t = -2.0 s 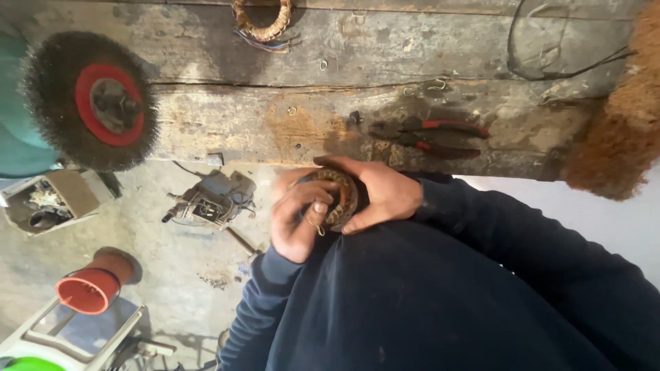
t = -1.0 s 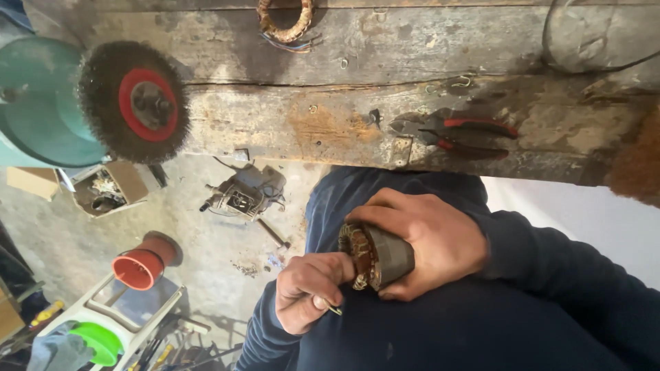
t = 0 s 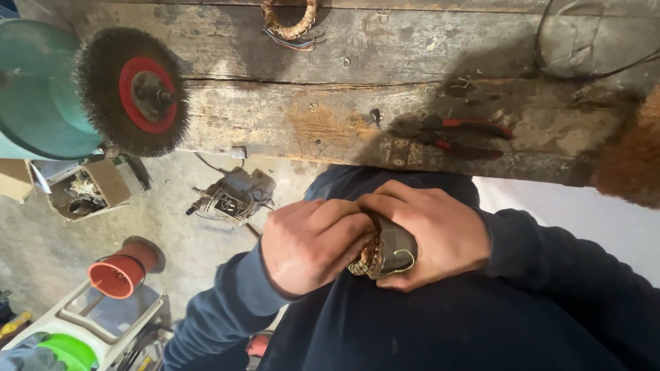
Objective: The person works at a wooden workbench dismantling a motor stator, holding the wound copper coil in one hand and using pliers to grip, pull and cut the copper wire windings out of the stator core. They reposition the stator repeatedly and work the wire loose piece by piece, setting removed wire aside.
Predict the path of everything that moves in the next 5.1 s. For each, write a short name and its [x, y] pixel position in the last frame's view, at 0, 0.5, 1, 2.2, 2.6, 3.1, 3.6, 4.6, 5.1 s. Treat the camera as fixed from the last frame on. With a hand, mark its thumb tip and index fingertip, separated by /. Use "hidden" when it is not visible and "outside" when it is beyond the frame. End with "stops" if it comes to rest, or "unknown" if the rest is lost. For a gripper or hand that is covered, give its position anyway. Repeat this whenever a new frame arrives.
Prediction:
motor stator with copper windings: [382, 247] [370, 217] [374, 231] [361, 237] [364, 237] [367, 232] [371, 232] [365, 211] [366, 200]
red-handled pliers: [448, 136] [448, 136] [454, 141] [434, 225] [433, 222] [424, 227] [432, 225] [449, 187] [433, 164]
left hand: [364, 242]/[365, 227] [366, 270]/[357, 163] [365, 277]/[374, 185] [390, 278]/[348, 198] [393, 276]/[352, 197] [392, 270]/[362, 193] [393, 267]/[363, 193] [375, 228]/[366, 175] [388, 221]/[357, 164]
right hand: [383, 282]/[360, 205] [377, 261]/[373, 175] [453, 153]/[465, 103] [466, 209]/[446, 182] [468, 207]/[447, 177] [449, 244]/[431, 205] [468, 239]/[453, 196] [505, 164]/[484, 150] [417, 199]/[421, 164]

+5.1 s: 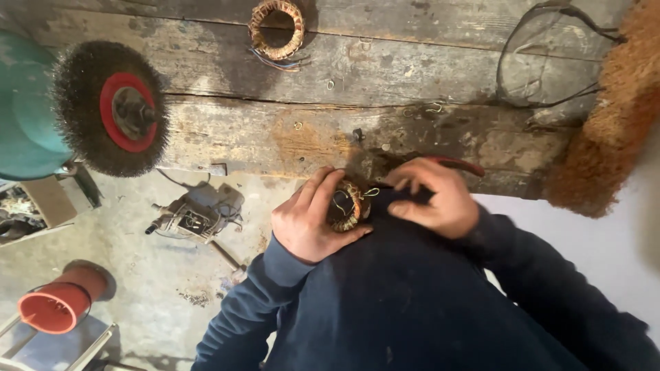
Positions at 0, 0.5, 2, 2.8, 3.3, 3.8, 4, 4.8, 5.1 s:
motor stator with copper windings: [348, 205] [361, 210] [349, 202] [343, 168] [335, 162] [333, 160] [332, 159] [336, 159] [341, 152]
left hand: [368, 226]/[340, 169] [374, 228]/[352, 176] [370, 228]/[339, 169] [365, 194]/[335, 158] [356, 175]/[337, 159] [353, 174]/[337, 156] [349, 174]/[338, 155] [337, 167]/[330, 160] [344, 172]/[338, 152]
right hand: [392, 205]/[396, 171] [397, 207]/[398, 202] [437, 204]/[452, 195] [387, 179]/[388, 157] [360, 177]/[342, 133] [357, 180]/[340, 132] [359, 180]/[340, 134] [349, 188]/[340, 135] [350, 182]/[339, 133]

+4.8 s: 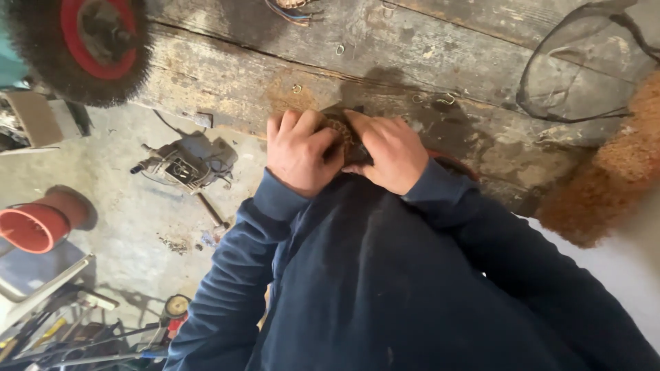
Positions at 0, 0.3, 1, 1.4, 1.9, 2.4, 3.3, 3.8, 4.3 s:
motor stator with copper windings: [340, 138] [347, 132] [355, 148] [360, 143] [347, 147] [341, 150] [321, 146] [317, 137] [310, 138]
left hand: [340, 146]/[333, 137] [346, 153]/[344, 131] [353, 161]/[348, 146] [363, 156]/[358, 140] [369, 173]/[368, 129] [342, 177]/[351, 157] [319, 173]/[304, 177] [315, 167]/[296, 179] [266, 184]/[262, 184]
right hand: [349, 171]/[349, 112] [351, 164]/[349, 110] [344, 180]/[347, 117] [337, 175]/[355, 111] [341, 181]/[346, 113] [338, 178]/[345, 115] [311, 180]/[334, 108] [306, 154]/[328, 103] [290, 155]/[327, 97]

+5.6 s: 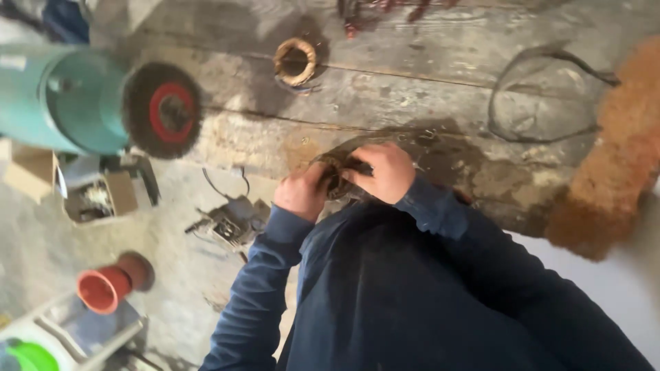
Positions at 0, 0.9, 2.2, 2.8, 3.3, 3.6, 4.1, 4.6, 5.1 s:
motor stator with copper windings: [335, 177] [331, 175] [270, 253] [263, 245] [287, 210] [294, 218] [287, 224] [293, 225] [268, 223]
red-handled pliers: [454, 194] [454, 194] [397, 237] [352, 228] [375, 154] stops
left hand: [328, 178]/[326, 167] [336, 198]/[337, 143] [251, 289]/[296, 212] [279, 276]/[271, 194] [309, 230]/[282, 168] [304, 242]/[293, 168] [285, 183]/[322, 198] [286, 178]/[320, 199] [264, 187]/[292, 198]
right hand: [345, 174]/[350, 157] [339, 165]/[346, 161] [392, 258]/[377, 225] [372, 243]/[349, 190] [347, 211]/[343, 174] [313, 231]/[324, 224] [288, 250]/[308, 250] [310, 258]/[340, 254] [286, 278]/[308, 246]

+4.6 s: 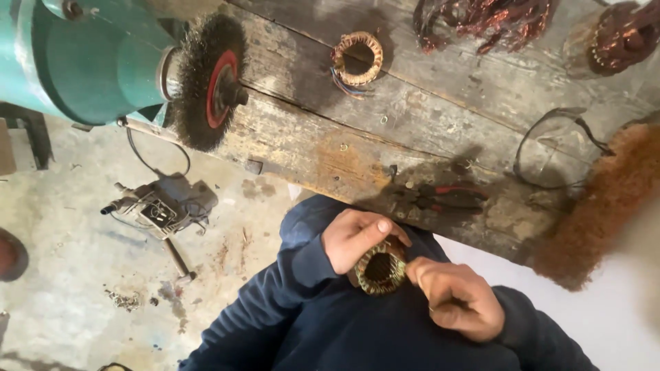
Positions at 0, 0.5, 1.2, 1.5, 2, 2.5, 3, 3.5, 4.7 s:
motor stator with copper windings: [379, 267] [376, 270] [375, 282] [372, 278] [367, 269] [368, 266] [371, 266] [369, 274] [368, 273]
red-handled pliers: [438, 198] [438, 198] [438, 198] [438, 198] [433, 201] [429, 204] [434, 230] [415, 245] [431, 223]
left hand: [387, 217]/[403, 239] [386, 231]/[396, 241] [396, 250]/[424, 196] [394, 248]/[421, 195] [380, 233]/[411, 187] [381, 237]/[413, 198] [391, 244]/[405, 191] [395, 253]/[402, 200] [396, 245]/[400, 209]
right hand: [435, 316]/[448, 308] [467, 355]/[465, 313] [412, 265]/[400, 253] [402, 264]/[391, 253] [425, 224]/[422, 207] [425, 208]/[430, 173] [430, 247]/[423, 220] [437, 242]/[412, 204] [432, 205]/[417, 198]

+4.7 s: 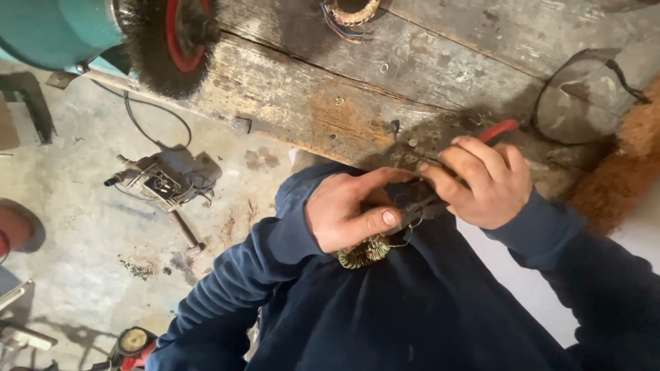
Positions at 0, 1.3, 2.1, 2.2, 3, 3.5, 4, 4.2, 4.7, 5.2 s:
motor stator with copper windings: [366, 245] [360, 223] [362, 230] [362, 231] [363, 231] [375, 214] [373, 215] [370, 217] [360, 222] [361, 219]
red-handled pliers: [438, 193] [439, 182] [418, 198] [418, 197] [455, 203] [420, 220] [425, 227] [428, 233] [407, 221] [442, 208]
left hand: [397, 217]/[404, 176] [373, 157]/[396, 149] [393, 173]/[391, 177] [394, 174]/[400, 173] [377, 187]/[367, 178] [405, 235]/[385, 198] [407, 238]/[382, 195] [412, 237]/[385, 193] [363, 180]/[370, 181] [349, 169]/[362, 175]
right hand: [441, 173]/[425, 165] [440, 198]/[441, 161] [444, 195]/[428, 171] [438, 192]/[427, 165] [453, 200]/[459, 177] [446, 233]/[421, 199] [471, 240]/[453, 208] [474, 248]/[466, 229] [424, 229]/[416, 203] [433, 215]/[436, 192]

